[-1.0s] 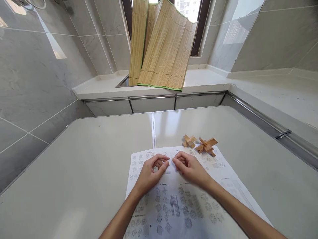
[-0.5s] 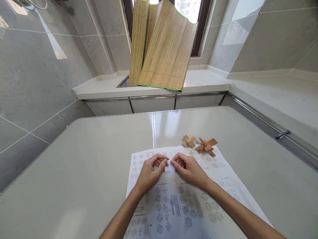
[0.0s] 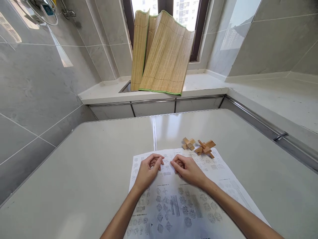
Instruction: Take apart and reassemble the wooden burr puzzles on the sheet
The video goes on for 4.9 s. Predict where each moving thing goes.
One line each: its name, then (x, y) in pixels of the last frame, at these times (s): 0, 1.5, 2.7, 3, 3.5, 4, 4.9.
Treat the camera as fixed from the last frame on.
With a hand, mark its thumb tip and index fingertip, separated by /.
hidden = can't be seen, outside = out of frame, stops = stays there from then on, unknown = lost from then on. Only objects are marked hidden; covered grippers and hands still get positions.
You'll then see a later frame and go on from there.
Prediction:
left hand: (163, 158)/(164, 159) (163, 148)/(160, 153) (154, 150)/(151, 155) stops
right hand: (171, 162)/(175, 169) (170, 162)/(175, 170) (184, 144)/(191, 156) (185, 144)/(191, 155) (185, 146)/(191, 156) (199, 141)/(199, 154) (207, 141)/(205, 154)

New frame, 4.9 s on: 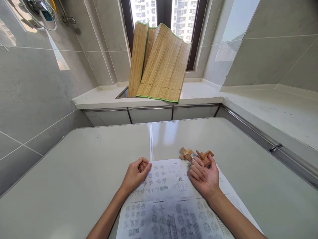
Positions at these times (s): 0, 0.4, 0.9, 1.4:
larger reddish-brown wooden burr puzzle: (205, 158) (207, 159) (206, 158) (185, 169)
left hand: (152, 164)/(150, 169) (152, 164)/(150, 169) (152, 165)/(150, 169) (159, 171)/(157, 173)
right hand: (207, 154)/(205, 168) (204, 156)/(206, 168) (195, 160)/(200, 170) (175, 175)/(178, 186)

